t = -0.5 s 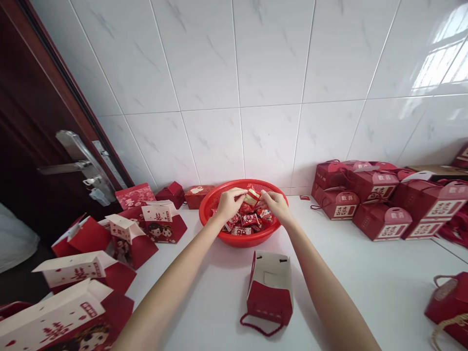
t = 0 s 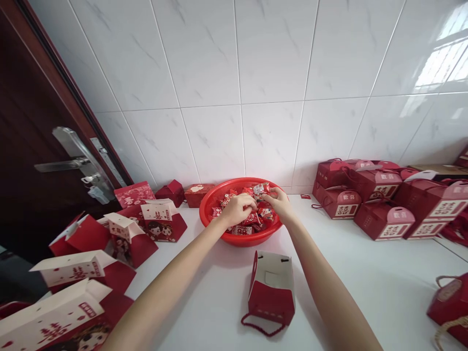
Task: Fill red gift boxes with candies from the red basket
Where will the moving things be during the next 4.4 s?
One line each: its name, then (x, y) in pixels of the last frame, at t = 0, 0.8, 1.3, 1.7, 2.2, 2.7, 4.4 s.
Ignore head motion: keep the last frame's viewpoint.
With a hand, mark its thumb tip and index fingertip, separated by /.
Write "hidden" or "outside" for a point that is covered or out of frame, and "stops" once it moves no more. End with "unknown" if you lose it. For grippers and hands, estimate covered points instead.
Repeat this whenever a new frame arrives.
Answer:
bunch of red and orange candy packets: (263, 190) (272, 186) (271, 189) (271, 188) (273, 189) (281, 186) (297, 194)
left hand: (249, 206)/(256, 212) (257, 209)/(251, 211) (258, 186)/(256, 189) (259, 185)/(261, 193) (260, 210)/(258, 211) unknown
right hand: (259, 193)/(266, 192) (268, 185)/(266, 187) (266, 187)/(267, 190) (263, 190)/(267, 188) (266, 189)/(270, 188) (274, 185)/(276, 184) (294, 204)/(287, 191)

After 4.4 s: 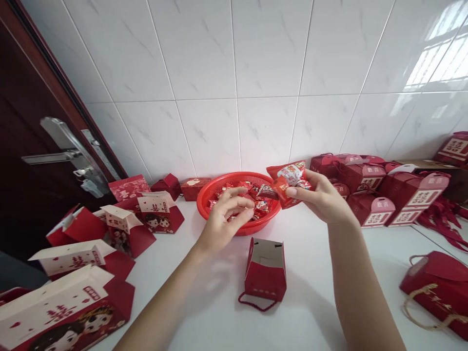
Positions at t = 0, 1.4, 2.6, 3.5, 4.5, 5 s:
small red gift box with cord handle: (265, 271) (270, 260) (271, 269) hidden (269, 264) (270, 260)
bunch of red and orange candy packets: (290, 182) (269, 214) (277, 245) (272, 254) (268, 257) (268, 257)
small red wrapped candies: (238, 209) (262, 255) (262, 255) hidden hidden hidden
left hand: (252, 211)/(255, 209) (269, 264)/(263, 232) (262, 272)/(259, 230) unknown
right hand: (286, 191)/(281, 181) (264, 236)/(261, 219) (274, 265)/(273, 239) (275, 253)/(266, 242) (283, 254)/(272, 235) (287, 254)/(279, 229)

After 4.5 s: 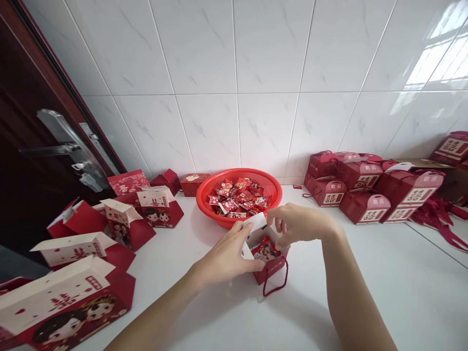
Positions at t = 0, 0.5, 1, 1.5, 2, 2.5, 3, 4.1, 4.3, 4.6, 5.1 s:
small red gift box with cord handle: (266, 256) (267, 253) (268, 254) (266, 254) (265, 258) (264, 260) (259, 258) (257, 257) (263, 254) (263, 260) (280, 244)
left hand: (267, 264)/(260, 224) (266, 254)/(262, 222) (267, 246)/(259, 253) (266, 257)/(264, 236) (272, 254)/(262, 233) (263, 245)/(265, 244) (257, 243)/(248, 247) (261, 232)/(261, 218) (261, 230)/(264, 204) (267, 247)/(270, 206) (267, 241)/(270, 224)
right hand: (280, 247)/(270, 229) (284, 247)/(276, 223) (279, 241)/(278, 224) (274, 235)/(266, 224) (264, 230)/(261, 231) (276, 224)/(276, 225) (283, 233)/(274, 226) (265, 221)/(271, 219) (257, 229)/(270, 225) (258, 231)/(264, 235) (282, 204)/(290, 213)

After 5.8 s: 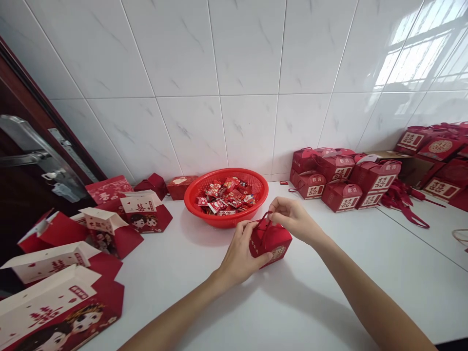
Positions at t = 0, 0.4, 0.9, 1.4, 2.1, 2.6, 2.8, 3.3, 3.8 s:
small red gift box with cord handle: (270, 243) (271, 244) (269, 244) (283, 235) (314, 170) stops
left hand: (271, 253)/(263, 223) (265, 241)/(264, 236) (269, 250)/(263, 228) (271, 266)/(257, 229) (267, 270)/(267, 240) (267, 272)/(270, 244) (267, 272)/(270, 245) (267, 272)/(271, 249) (267, 272)/(271, 250)
right hand: (270, 217)/(272, 216) (261, 226)/(267, 225) (267, 236)/(265, 240) (286, 204)/(282, 200) (313, 154)/(308, 153) unknown

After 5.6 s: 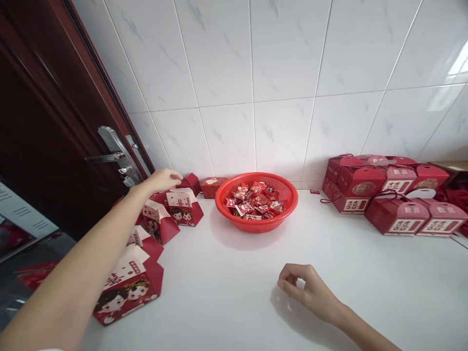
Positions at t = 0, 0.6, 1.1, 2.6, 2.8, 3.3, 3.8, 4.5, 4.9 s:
red and cream cartoon couple gift box: (184, 208) (182, 206) (214, 243) (260, 267) stops
bunch of red and white candy packets: hidden hidden hidden hidden hidden (266, 188) (277, 183) (269, 182) (271, 183)
left hand: (185, 181)/(181, 182) (189, 191)/(183, 194) (235, 201)/(233, 207) (247, 199)/(249, 200) (246, 202)/(249, 202) (248, 204)/(251, 205) (269, 211)/(260, 205) (268, 186)/(262, 180) (269, 186)/(265, 181)
right hand: (278, 282)/(284, 292) (280, 289)/(283, 300) (276, 281)/(273, 262) (265, 185)/(266, 185) (262, 188)/(263, 188) (261, 188)/(261, 183) (279, 181)/(275, 176) (274, 182)/(277, 181) (272, 181)/(272, 182)

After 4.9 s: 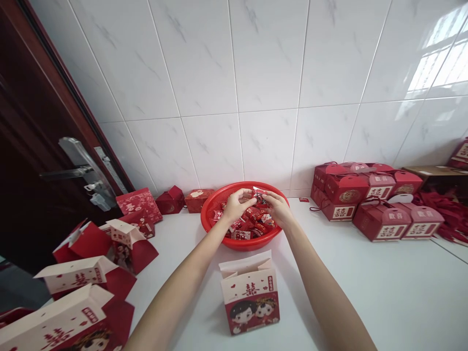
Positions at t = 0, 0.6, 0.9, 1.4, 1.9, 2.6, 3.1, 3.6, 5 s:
red and cream cartoon couple gift box: (250, 295) (250, 295) (250, 295) (250, 295) (250, 295) (250, 295) (250, 295) (250, 295) (252, 263)
bunch of red and white candy packets: (260, 196) (272, 194) (270, 196) (270, 196) (271, 196) (275, 194) (279, 190) (276, 203) (244, 219)
dark red wrapped candies: hidden hidden hidden hidden hidden (257, 228) (241, 196) (231, 235) (226, 231)
left hand: (258, 200)/(253, 193) (262, 217)/(259, 218) (252, 238)/(256, 233) (258, 227)/(259, 222) (256, 236)/(261, 237) (254, 236)/(260, 235) (251, 201)/(250, 197) (241, 249)/(245, 238) (244, 237)/(236, 244)
right hand: (260, 194)/(261, 195) (270, 189)/(271, 193) (271, 190)/(273, 193) (270, 192)/(271, 193) (271, 193)/(271, 193) (271, 188)/(270, 187) (269, 191)/(271, 189) (261, 213)/(266, 210) (246, 217)/(248, 221)

